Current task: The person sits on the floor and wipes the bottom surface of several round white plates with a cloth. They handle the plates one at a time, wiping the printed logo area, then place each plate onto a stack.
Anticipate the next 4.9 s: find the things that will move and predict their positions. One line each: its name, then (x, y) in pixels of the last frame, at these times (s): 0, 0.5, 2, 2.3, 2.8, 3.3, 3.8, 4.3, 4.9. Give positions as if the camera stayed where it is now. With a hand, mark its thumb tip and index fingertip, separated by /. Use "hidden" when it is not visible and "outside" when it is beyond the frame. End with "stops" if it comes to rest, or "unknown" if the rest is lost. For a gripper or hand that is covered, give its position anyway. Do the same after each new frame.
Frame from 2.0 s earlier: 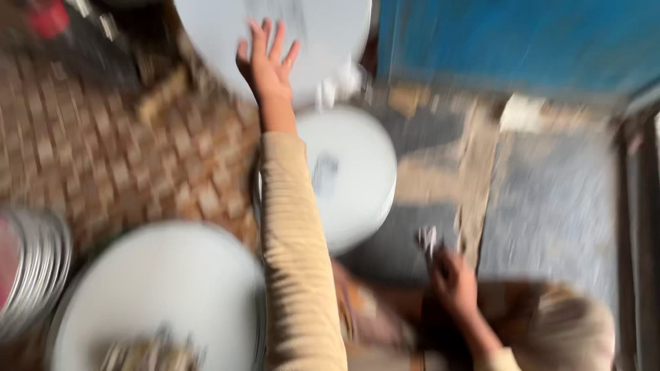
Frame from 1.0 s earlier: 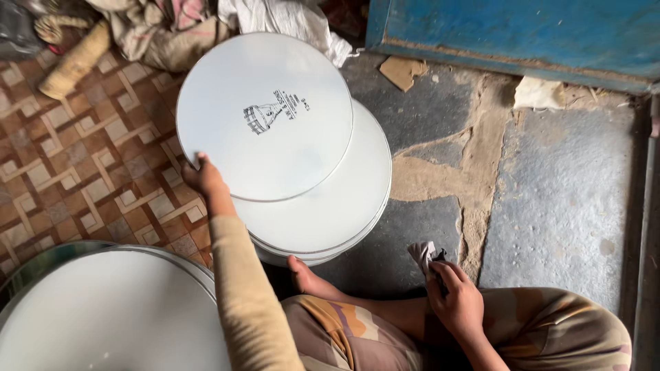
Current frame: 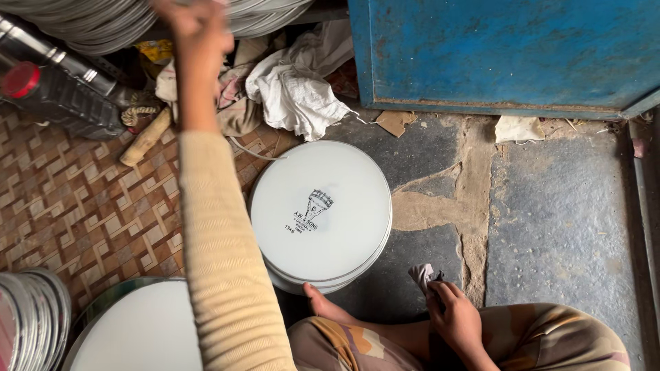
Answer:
round white plate with printed logo: (322, 210) (322, 210) (330, 210) (331, 205) (331, 213) (451, 341) (429, 332) (430, 326) (430, 318)
small crumpled grey wiping cloth: (425, 278) (428, 289) (436, 287) (433, 280) (440, 280) (428, 358) (398, 336) (363, 329) (397, 193)
left hand: (222, 3)/outside outside (277, 212)/(254, 212) (280, 214)/(261, 216) (268, 204)/(259, 198) (319, 293)/(319, 271) (322, 273)/(323, 264) (325, 272)/(330, 263) (332, 278)/(334, 259)
right hand: (430, 298)/(431, 285) (432, 308)/(432, 294) (441, 301)/(442, 290) (440, 298)/(441, 286) (447, 298)/(449, 285) outside outside/(404, 345) (377, 359)/(349, 346) (382, 229)/(378, 197)

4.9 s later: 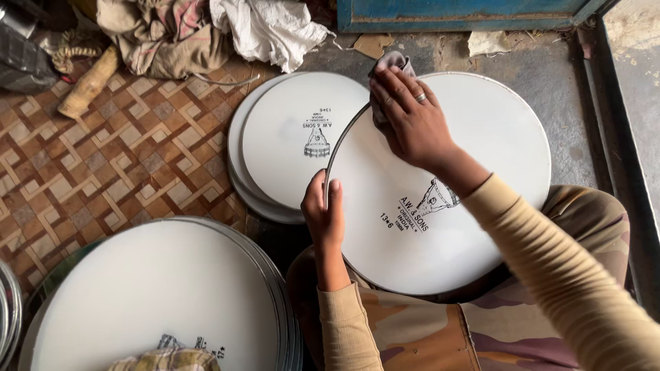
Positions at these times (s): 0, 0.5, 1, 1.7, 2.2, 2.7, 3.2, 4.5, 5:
round white plate with printed logo: (438, 183) (443, 181) (439, 179) (441, 185) (437, 192) (430, 192) stops
small crumpled grey wiping cloth: (392, 78) (357, 205) (357, 240) (374, 242) (463, 97) (481, 109) (431, 221) (468, 127) (398, 268)
left hand: (334, 184)/(330, 174) (313, 188)/(324, 167) (315, 191)/(321, 168) (336, 172)/(332, 171) (337, 173)/(331, 176) (339, 179)/(329, 181) (331, 172)/(326, 181) (334, 167)/(325, 189) (334, 171)/(327, 188)
right hand: (380, 122)/(374, 86) (375, 229)/(347, 221) (374, 264)/(350, 253) (395, 269)/(371, 255) (458, 134)/(455, 107) (473, 146)/(469, 127) (457, 240)/(433, 224) (461, 153)/(467, 140) (415, 285)/(399, 275)

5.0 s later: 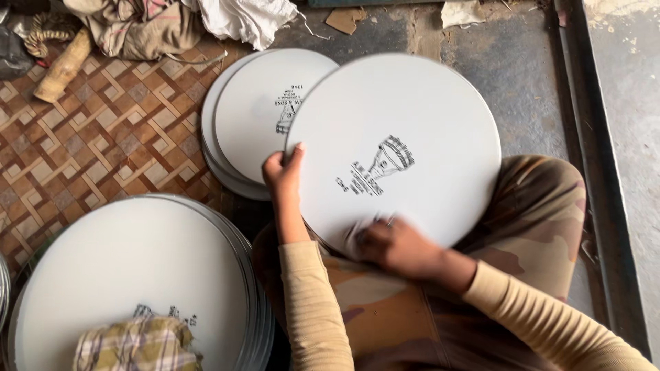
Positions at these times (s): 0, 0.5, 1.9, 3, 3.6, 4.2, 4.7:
round white plate with printed logo: (393, 160) (405, 175) (389, 177) (387, 154) (395, 164) (396, 159) (397, 151)
small crumpled grey wiping cloth: (364, 237) (542, 136) (353, 241) (433, 62) (372, 235) (326, 174) (354, 231)
left hand: (299, 144)/(294, 161) (394, 265)/(394, 261) (288, 143)/(280, 143) (298, 150)/(257, 132) (300, 145)/(292, 158) (288, 139)/(293, 157) (288, 138)/(293, 160)
right hand: (380, 251)/(365, 244) (537, 154)/(545, 137) (370, 260)/(341, 254) (422, 79)/(410, 72) (382, 234)/(364, 229) (328, 180)/(321, 171) (363, 242)/(343, 234)

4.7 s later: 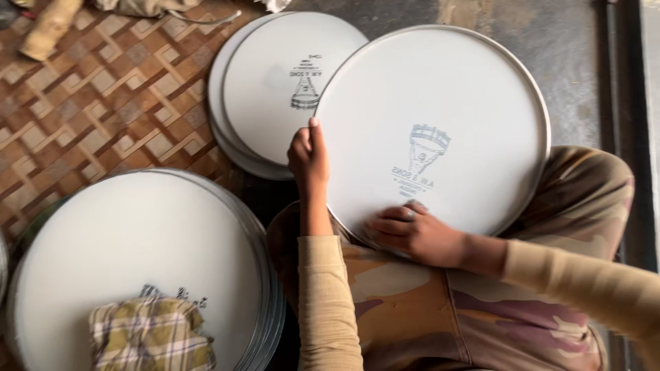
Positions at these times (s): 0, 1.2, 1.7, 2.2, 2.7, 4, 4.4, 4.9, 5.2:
round white plate with printed logo: (431, 142) (431, 153) (324, 97) outside hidden hidden hidden hidden hidden
round white plate with printed logo: (299, 90) (299, 90) (299, 90) (299, 90) (299, 90) (299, 90) (302, 96) (337, 104) (342, 103)
small crumpled grey wiping cloth: (382, 227) (444, 252) (480, 211) (460, 195) (443, 193) (450, 201) (459, 201) stops
left hand: (314, 123)/(316, 147) (333, 161)/(324, 148) (284, 223)/(282, 226) outside outside (270, 139)/(216, 138) (263, 138)/(241, 148) (291, 136)/(251, 128) (283, 137)/(263, 134)
right hand: (390, 238)/(370, 229) (466, 252)/(447, 242) (482, 213)/(482, 204) (461, 196)/(462, 193) (442, 194)/(442, 186) (456, 196)/(454, 191) (461, 194)/(459, 190) stops

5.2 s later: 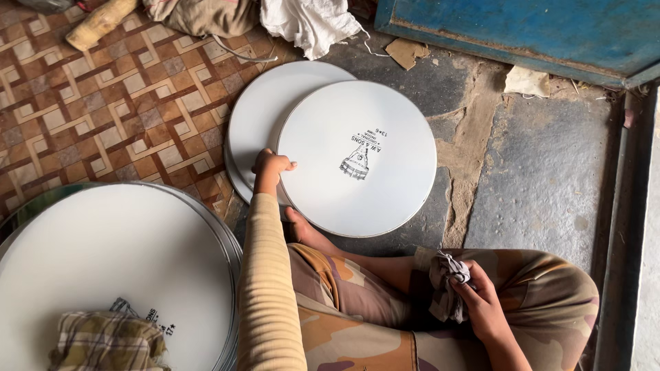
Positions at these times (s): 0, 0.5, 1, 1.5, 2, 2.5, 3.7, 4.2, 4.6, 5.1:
round white plate with printed logo: (357, 159) (386, 180) (407, 207) (424, 242) (423, 240) (423, 229) (430, 234) (434, 228) (422, 234) (421, 223)
small crumpled grey wiping cloth: (448, 285) (471, 296) (431, 292) (403, 256) (417, 149) (350, 202) (360, 217) (331, 281) (416, 228) (546, 152)
left hand: (293, 169)/(274, 160) (267, 177)/(268, 169) (296, 182)/(296, 195) (332, 190)/(310, 201) (331, 195)/(313, 199) (324, 188)/(321, 187) (313, 192)/(327, 182) (333, 180)/(327, 181) (340, 174)/(328, 178) (335, 174)/(321, 185)
right hand: (454, 283)/(452, 275) (475, 287)/(475, 277) (440, 322)/(444, 306) (401, 268)/(394, 245) (403, 165)/(398, 154) (350, 220)/(337, 207) (373, 227)/(357, 213) (350, 284)/(332, 272) (448, 220)/(423, 213) (557, 160)/(565, 145)

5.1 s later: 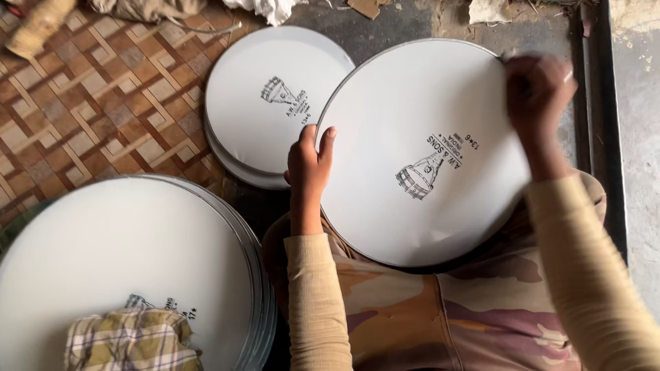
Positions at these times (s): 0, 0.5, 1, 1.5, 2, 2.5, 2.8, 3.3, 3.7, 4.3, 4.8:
round white plate with printed logo: (425, 153) (432, 153) (437, 147) (427, 156) (428, 155) (427, 149) (417, 162) (423, 158) (423, 156) (423, 167) (431, 158)
small crumpled grey wiping cloth: (519, 74) (454, 107) (365, 258) (408, 118) (451, 35) (386, 238) (496, 122) (506, 124) (514, 87) (440, 245) (331, 128)
left hand: (334, 128)/(320, 144) (337, 133)/(320, 147) (335, 127)/(324, 142) (338, 132)/(319, 148) (331, 124)/(320, 141) (327, 121)/(319, 135) (325, 122)/(315, 141) (324, 121)/(315, 140) (327, 121)/(316, 141) (330, 122)/(318, 142) (300, 113)/(308, 139)
right hand: (530, 79)/(533, 65) (456, 127)/(442, 108) (383, 250)/(365, 238) (410, 132)/(401, 124) (441, 66)/(429, 47) (400, 238)/(381, 231) (496, 134)/(482, 121) (504, 145)/(484, 134) (523, 90)/(507, 83) (448, 262)/(433, 254) (347, 137)/(334, 131)

